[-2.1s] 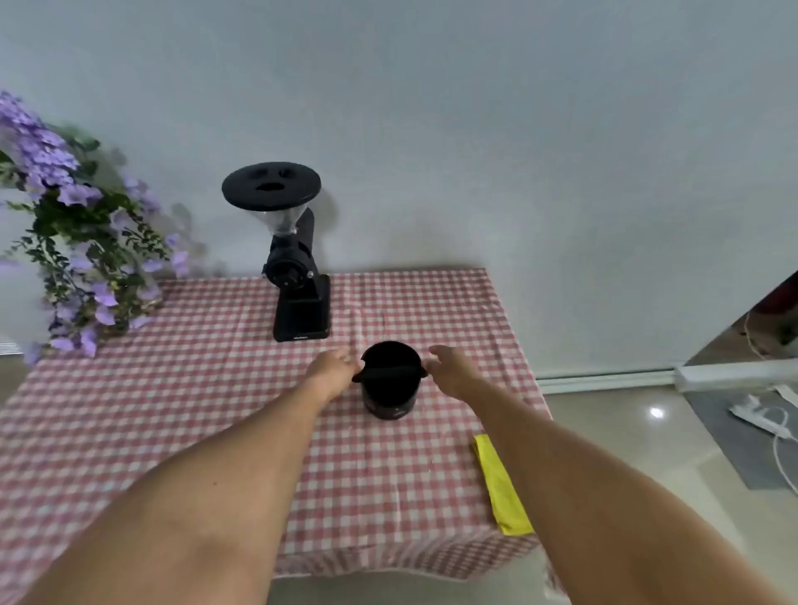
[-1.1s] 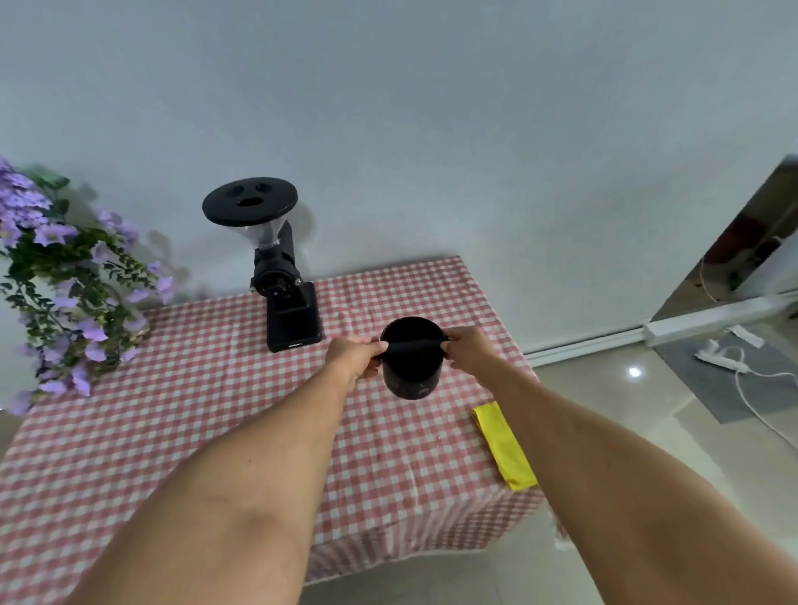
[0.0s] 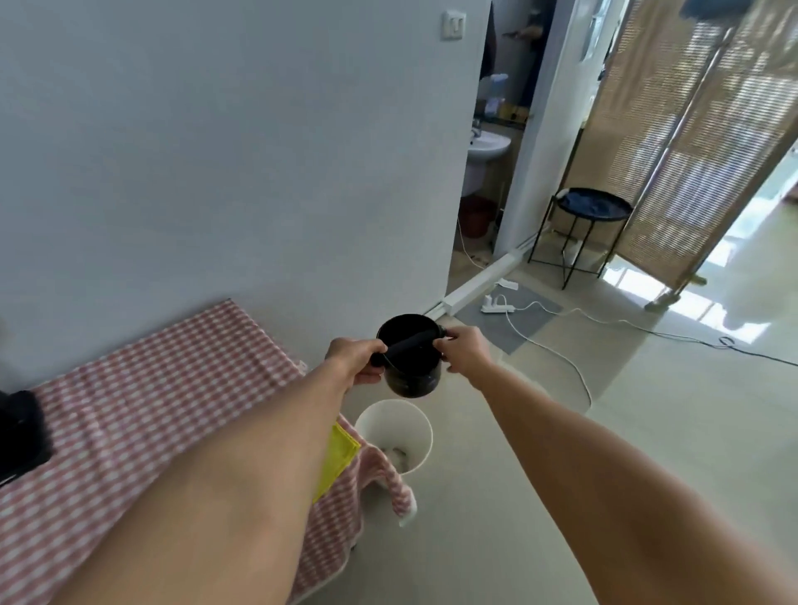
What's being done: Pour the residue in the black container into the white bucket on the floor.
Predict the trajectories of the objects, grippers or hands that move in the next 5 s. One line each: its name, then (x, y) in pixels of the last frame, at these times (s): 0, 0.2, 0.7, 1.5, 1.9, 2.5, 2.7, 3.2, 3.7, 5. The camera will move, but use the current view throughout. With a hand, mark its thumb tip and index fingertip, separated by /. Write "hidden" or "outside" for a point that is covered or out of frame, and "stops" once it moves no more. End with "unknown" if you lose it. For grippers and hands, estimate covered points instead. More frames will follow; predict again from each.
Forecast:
black container with crossbar: (410, 354) (447, 352) (456, 330) (423, 306) (407, 347) (393, 413) (393, 420) (391, 428) (389, 421) (392, 412)
left hand: (385, 350)/(378, 354) (423, 352)/(419, 353) (443, 312)/(433, 320) (418, 300)/(414, 309) (401, 343)/(400, 355) (388, 413)/(385, 416) (389, 420)/(385, 424) (393, 429)/(385, 430) (397, 414)/(375, 422) (404, 428)/(382, 403)
right hand: (440, 346)/(437, 348) (479, 345)/(471, 337) (480, 317)/(468, 307) (440, 301)/(433, 305) (417, 338)/(411, 341) (403, 405)/(393, 402) (407, 412)/(400, 411) (424, 420)/(418, 409) (432, 415)/(421, 406) (428, 414)/(422, 403)

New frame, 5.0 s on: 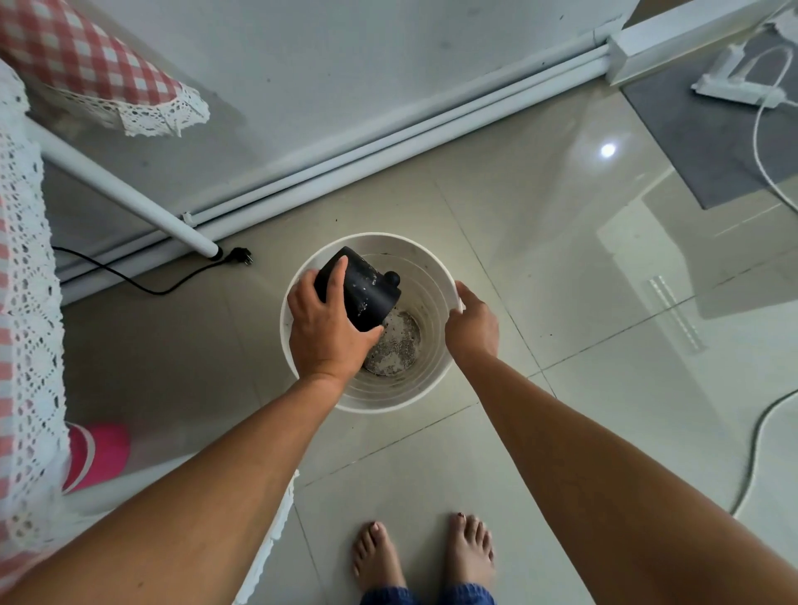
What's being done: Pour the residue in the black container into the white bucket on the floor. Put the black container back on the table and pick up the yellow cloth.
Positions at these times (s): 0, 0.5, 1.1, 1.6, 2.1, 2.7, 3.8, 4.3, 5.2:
black container with crossbar: (360, 291) (354, 295) (355, 285) (370, 290) (354, 242) hidden hidden hidden hidden
left hand: (380, 331)/(339, 261) (370, 344)/(348, 270) (382, 321)/(338, 262) (364, 283)/(348, 266) (338, 205)/(335, 200) unknown
right hand: (458, 309)/(455, 277) (461, 312)/(458, 279) (460, 311)/(457, 279) (452, 274)/(454, 253) (402, 198)/(401, 166) unknown

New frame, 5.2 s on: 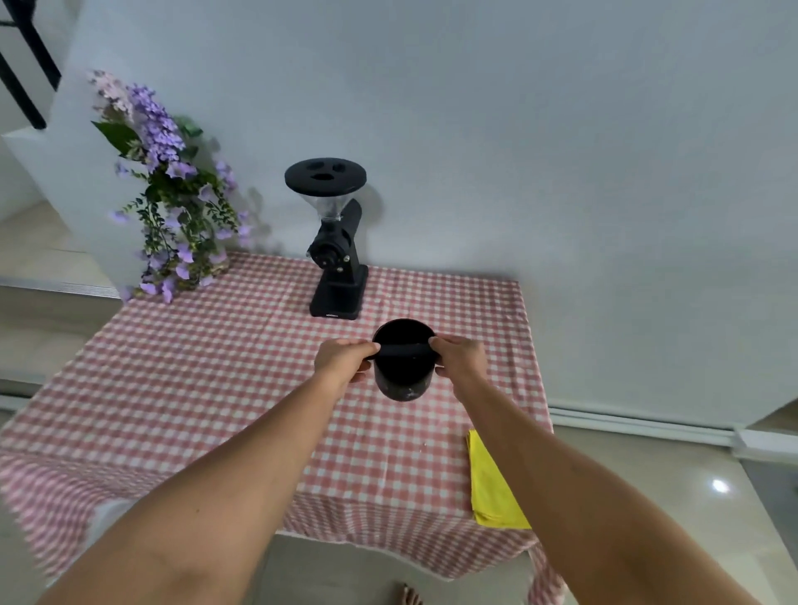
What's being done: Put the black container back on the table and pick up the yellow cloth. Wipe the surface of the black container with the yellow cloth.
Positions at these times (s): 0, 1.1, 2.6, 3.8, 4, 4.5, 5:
black container with crossbar: (404, 359) (423, 357) (441, 398) (454, 389) (453, 389) (432, 361) (423, 365)
yellow cloth: (494, 486) (494, 486) (494, 486) (519, 448) (513, 420) (462, 358) (451, 351)
left hand: (377, 347)/(372, 348) (405, 345)/(419, 319) (425, 388)/(428, 367) (440, 380)/(444, 361) (441, 376)/(442, 360) (424, 353)/(426, 350) (421, 356)/(424, 351)
right hand: (433, 345)/(430, 349) (443, 344)/(446, 343) (469, 458)/(496, 446) (526, 425)/(532, 439) (527, 401)/(525, 409) (456, 368)/(464, 350) (441, 366)/(450, 344)

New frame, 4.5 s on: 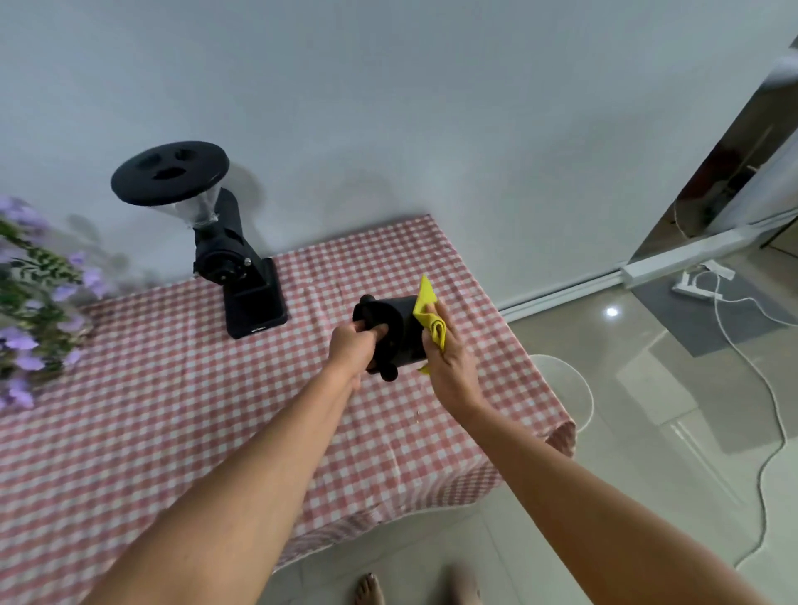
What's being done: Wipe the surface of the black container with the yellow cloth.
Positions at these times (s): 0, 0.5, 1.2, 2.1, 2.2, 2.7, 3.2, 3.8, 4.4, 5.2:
black container with crossbar: (394, 333) (386, 340) (396, 338) (395, 337) (395, 338) (403, 339) (405, 329) (407, 329) (421, 334) (407, 337)
yellow cloth: (429, 321) (416, 319) (429, 316) (425, 314) (425, 316) (430, 310) (435, 299) (441, 301) (445, 294) (434, 303)
left hand: (382, 328)/(383, 324) (381, 333)/(381, 326) (391, 333)/(391, 319) (386, 331)/(391, 315) (388, 334)/(391, 317) (397, 337)/(397, 316) (396, 328)/(399, 309) (402, 329)/(403, 305) (408, 333)/(414, 307) (396, 337)/(400, 312)
right hand: (426, 332)/(424, 310) (411, 337)/(407, 310) (414, 325)/(408, 304) (411, 336)/(404, 308) (413, 337)/(408, 308) (422, 315)/(419, 296) (430, 295)/(416, 294) (436, 300)/(419, 301) (441, 288)/(427, 318) (430, 305)/(409, 308)

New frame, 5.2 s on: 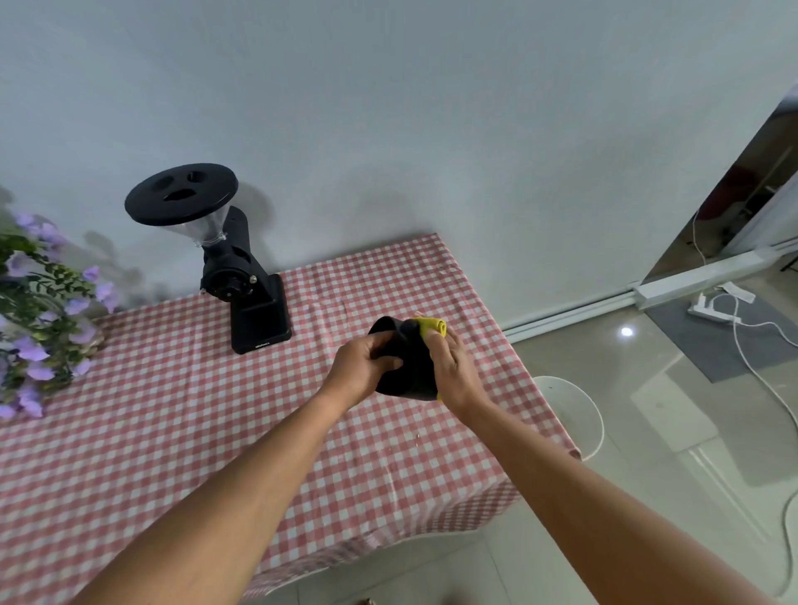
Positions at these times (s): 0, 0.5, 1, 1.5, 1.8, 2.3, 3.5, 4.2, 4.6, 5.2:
black container with crossbar: (407, 359) (403, 369) (412, 366) (419, 350) (416, 345) (413, 340) (413, 324) (415, 321) (413, 329) (399, 345)
yellow cloth: (431, 328) (410, 334) (418, 322) (451, 354) (451, 314) (445, 316) (443, 308) (438, 294) (435, 301) (424, 329)
left hand: (396, 359)/(401, 333) (391, 365)/(401, 343) (399, 363)/(410, 341) (397, 350)/(407, 329) (393, 345)/(406, 320) (393, 337)/(396, 332) (410, 326)/(395, 298) (413, 325)/(397, 290) (404, 331)/(399, 294) (389, 344)/(395, 304)
right hand: (429, 329)/(410, 330) (415, 332)/(390, 322) (419, 322)/(399, 335) (429, 310)/(426, 338) (440, 306)/(431, 329) (437, 314)/(436, 297) (434, 322)/(431, 289) (437, 298)/(432, 273) (435, 298)/(429, 281) (415, 328)/(403, 298)

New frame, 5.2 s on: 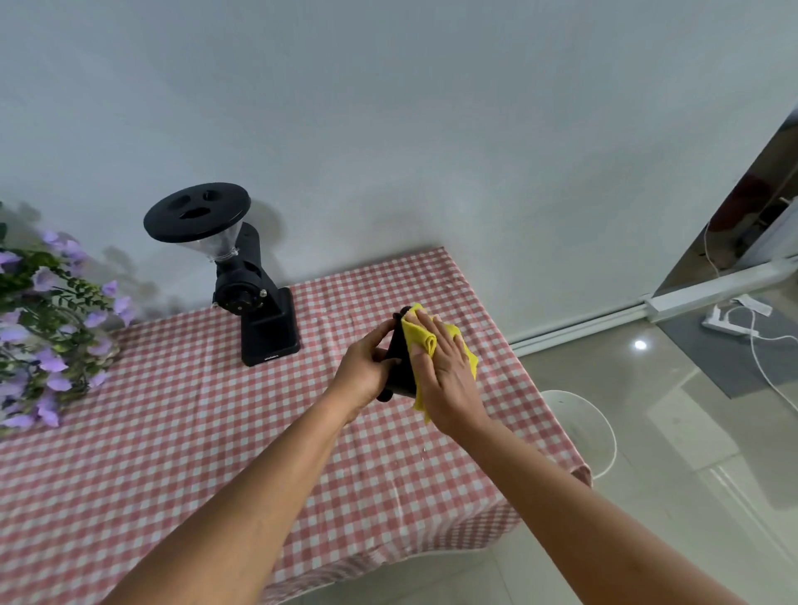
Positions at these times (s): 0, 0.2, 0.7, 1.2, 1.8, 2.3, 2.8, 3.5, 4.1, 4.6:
black container with crossbar: (404, 358) (411, 363) (410, 357) (403, 353) (407, 354) (413, 360) (417, 373) (412, 345) (425, 366) (439, 366)
yellow cloth: (428, 343) (426, 326) (425, 329) (424, 334) (433, 334) (438, 328) (436, 363) (429, 334) (451, 364) (484, 360)
left hand: (394, 357)/(400, 318) (400, 359)/(406, 320) (396, 351)/(396, 315) (395, 347)/(393, 314) (394, 354)/(399, 313) (399, 358)/(412, 315) (392, 366)/(408, 324) (398, 346)/(401, 303) (399, 360)/(415, 316) (406, 356)/(429, 315)
right hand: (419, 342)/(408, 312) (422, 319)/(411, 304) (424, 325)/(417, 307) (416, 344)/(414, 309) (424, 338)/(423, 313) (432, 329)/(431, 304) (413, 308)/(405, 322) (430, 303)/(422, 284) (448, 314)/(437, 339) (456, 316)/(448, 333)

